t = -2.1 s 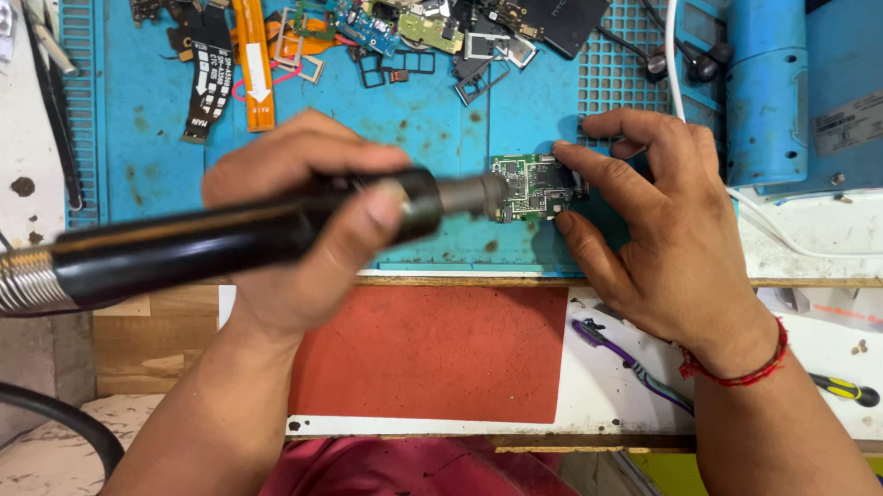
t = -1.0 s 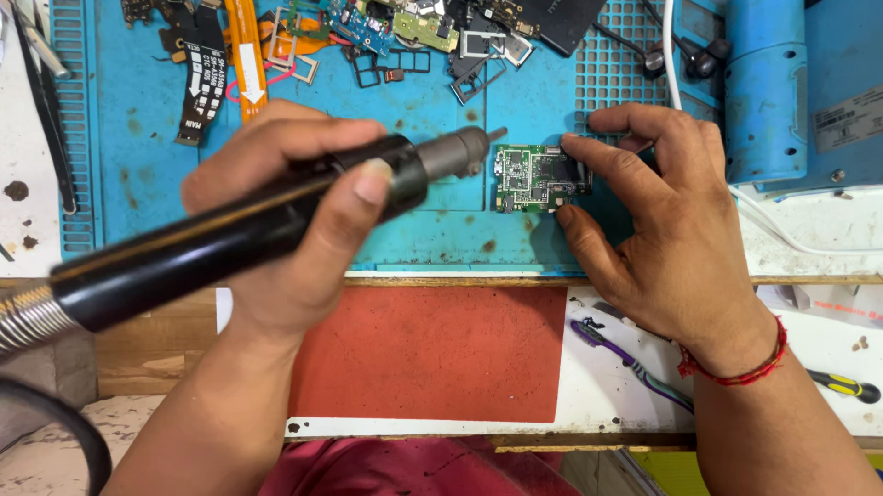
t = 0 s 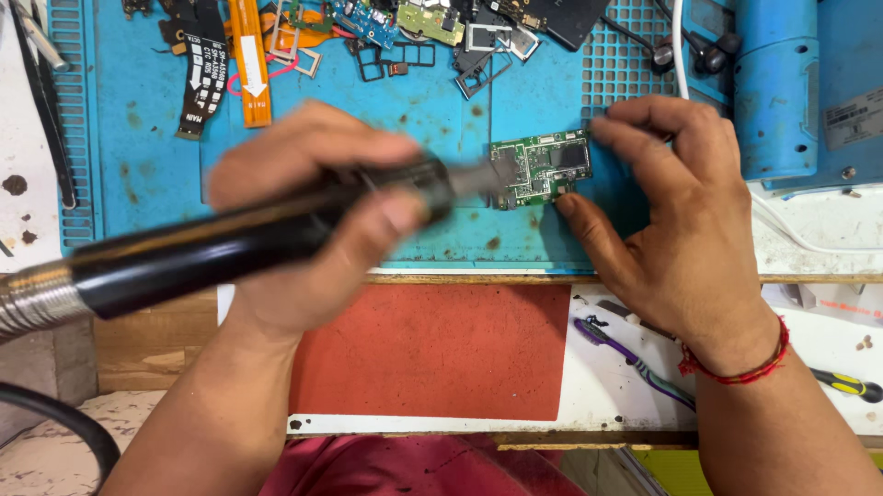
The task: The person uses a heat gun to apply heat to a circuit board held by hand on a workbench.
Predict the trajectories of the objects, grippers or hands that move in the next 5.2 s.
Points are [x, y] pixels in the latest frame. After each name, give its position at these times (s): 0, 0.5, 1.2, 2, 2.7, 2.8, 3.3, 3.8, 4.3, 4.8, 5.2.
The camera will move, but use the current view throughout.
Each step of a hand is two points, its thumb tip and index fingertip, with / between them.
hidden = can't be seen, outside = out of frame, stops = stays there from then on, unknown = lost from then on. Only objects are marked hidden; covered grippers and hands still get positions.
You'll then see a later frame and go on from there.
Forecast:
black heat gun with metal nozzle: [269, 234] [287, 257] [306, 264] [294, 223] [284, 240] [272, 231] [301, 257] [292, 269] [287, 262] [277, 259] [283, 263]
small green circuit board: [539, 169] [528, 177] [521, 189] [523, 192] [526, 187] [531, 185] [541, 177] [539, 175] [539, 175] [537, 178] [532, 171]
left hand: [416, 206]/[406, 159] [432, 261]/[426, 182] [452, 252]/[440, 179] [447, 216]/[430, 160] [433, 223]/[423, 162] [420, 212]/[410, 157] [442, 262]/[434, 192] [429, 236]/[410, 178] [434, 243]/[419, 177] [423, 221]/[408, 158] [419, 242]/[408, 185]
right hand: [568, 200]/[597, 127] [566, 216]/[576, 137] [575, 205]/[571, 150] [571, 205]/[570, 148] [581, 204]/[577, 150] [583, 200]/[582, 147] [568, 212]/[576, 142] [572, 208]/[582, 142] [571, 208]/[582, 140] [566, 209]/[579, 140] [555, 204]/[590, 127]

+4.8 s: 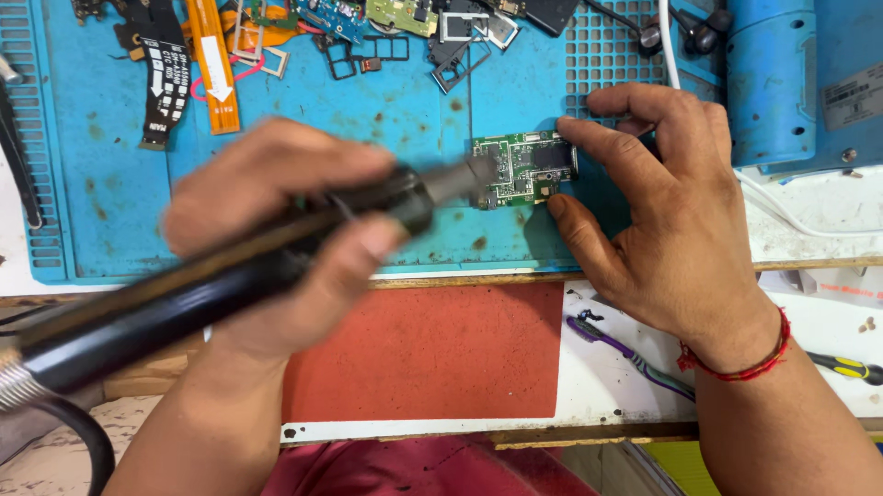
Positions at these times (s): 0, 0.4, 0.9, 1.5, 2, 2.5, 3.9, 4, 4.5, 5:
black heat gun with metal nozzle: [241, 273] [250, 277] [263, 282] [248, 233] [251, 240] [269, 263] [251, 247] [259, 278] [258, 264] [269, 262]
small green circuit board: [524, 169] [519, 162] [503, 182] [501, 191] [508, 185] stops
left hand: [398, 225]/[381, 157] [396, 247]/[383, 185] [406, 255]/[394, 177] [404, 217]/[395, 161] [411, 222]/[394, 164] [416, 258]/[412, 188] [416, 221]/[402, 167] [410, 251]/[402, 178] [414, 241]/[407, 166] [428, 240]/[413, 162]
right hand: [557, 201]/[566, 128] [545, 196]/[578, 113] [565, 199]/[559, 141] [559, 203]/[554, 147] [566, 207]/[554, 140] [570, 195]/[562, 136] [566, 199]/[559, 136] [567, 199]/[559, 137] [569, 197]/[557, 137] [567, 203]/[554, 145]

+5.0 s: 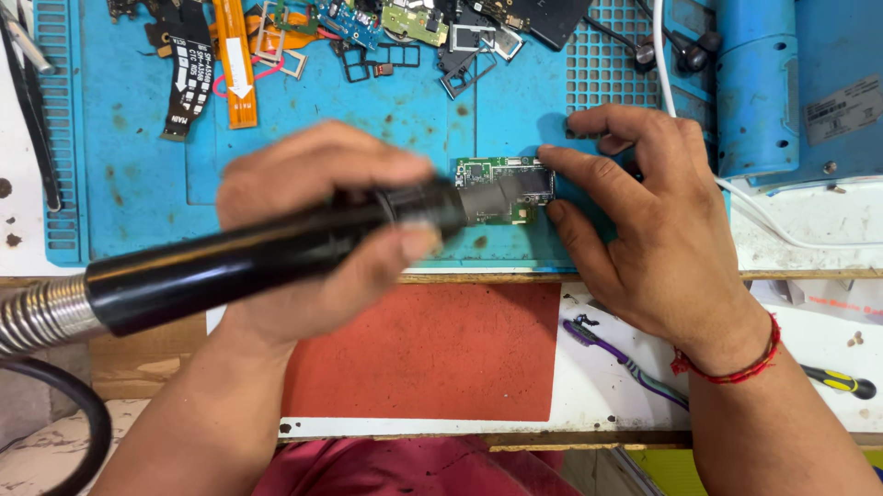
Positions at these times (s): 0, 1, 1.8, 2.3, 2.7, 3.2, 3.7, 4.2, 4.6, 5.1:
black heat gun with metal nozzle: [283, 251] [260, 239] [277, 243] [272, 233] [288, 265] [280, 265] [284, 265] [287, 257] stops
left hand: [431, 234]/[418, 164] [419, 215]/[404, 162] [437, 231]/[413, 166] [433, 217]/[414, 160] [431, 267]/[422, 193] [426, 283]/[424, 198] [431, 286]/[424, 199] [427, 254]/[420, 174] [429, 262]/[424, 188] [433, 241]/[420, 171]
right hand: [560, 209]/[548, 154] [559, 210]/[554, 149] stops

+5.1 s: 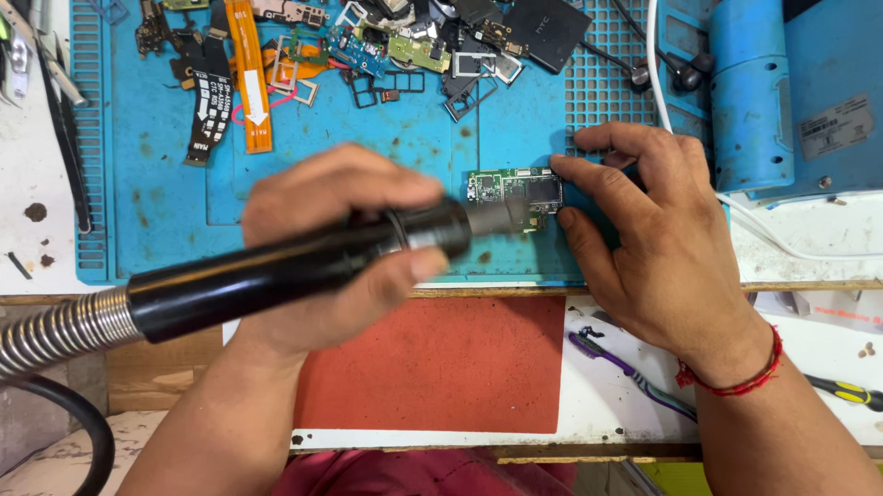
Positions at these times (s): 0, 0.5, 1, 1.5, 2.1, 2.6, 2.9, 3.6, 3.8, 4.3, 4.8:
black heat gun with metal nozzle: [306, 265] [310, 264] [297, 261] [291, 246] [294, 256] [305, 254] [311, 273] [290, 265] [286, 253] [280, 265] [298, 255]
left hand: [438, 254]/[427, 189] [438, 275]/[432, 203] [437, 255]/[430, 190] [435, 246]/[423, 180] [434, 261]/[421, 182] [440, 264]/[426, 186] [442, 278]/[432, 198] [426, 266]/[418, 196] [425, 260]/[409, 183] [412, 265]/[397, 184] [431, 263]/[418, 200]

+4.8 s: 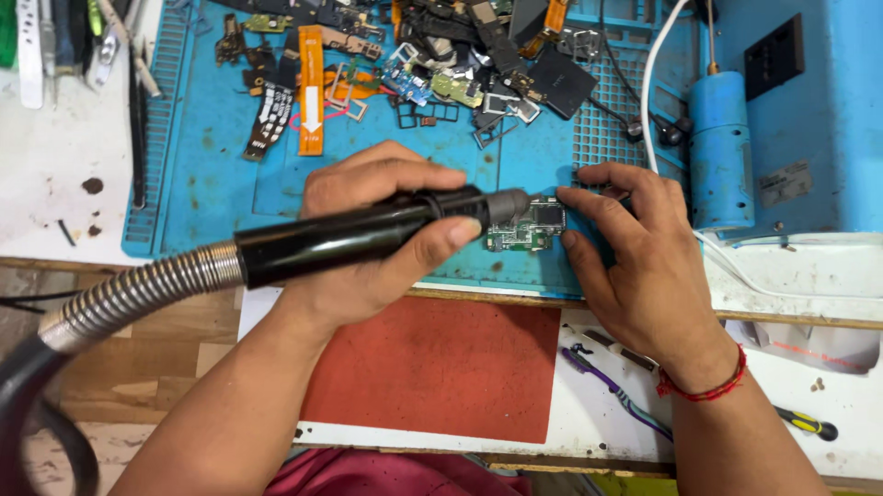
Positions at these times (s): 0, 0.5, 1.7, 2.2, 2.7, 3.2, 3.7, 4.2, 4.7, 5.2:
black heat gun with metal nozzle: [364, 234] [365, 238] [367, 236] [361, 229] [364, 230] [368, 227] [367, 216] [372, 228] [369, 227] [376, 236]
small green circuit board: [524, 223] [527, 222] [536, 224] [543, 235] [553, 221] [552, 222] [546, 224] stops
left hand: [475, 249]/[463, 202] [475, 244]/[462, 195] [471, 239]/[458, 189] [470, 237]/[464, 200] [465, 238]/[452, 195] [460, 221]/[448, 177] [467, 224]/[459, 187] [472, 228]/[463, 194] [467, 227]/[459, 193] [473, 235]/[465, 193]

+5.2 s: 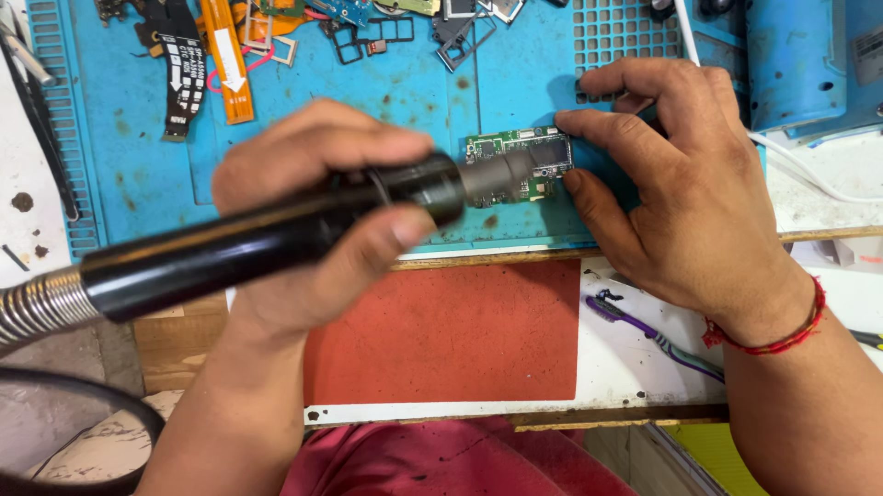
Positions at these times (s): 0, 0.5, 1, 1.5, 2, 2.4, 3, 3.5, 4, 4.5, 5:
black heat gun with metal nozzle: [281, 234] [291, 249] [282, 241] [279, 240] [258, 227] [259, 245] [284, 236] [249, 235] [283, 247] [264, 210] [232, 222]
left hand: [418, 209]/[405, 145] [429, 254]/[427, 176] [411, 214]/[404, 147] [412, 213]/[407, 146] [408, 209]/[403, 149] [397, 228]/[391, 153] [422, 212]/[407, 150] [394, 218]/[385, 152] [420, 239]/[412, 171] [393, 190]/[382, 140] [381, 196]/[377, 136]
right hand: [576, 177]/[567, 123] [579, 177]/[568, 122] [580, 178]/[567, 120] [582, 178]/[572, 118] [588, 173]/[583, 114] [517, 376]/[494, 351] [493, 405]/[467, 386] [504, 394]/[477, 378] [496, 327]/[469, 315] [609, 143]/[578, 98] [572, 175]/[560, 112]

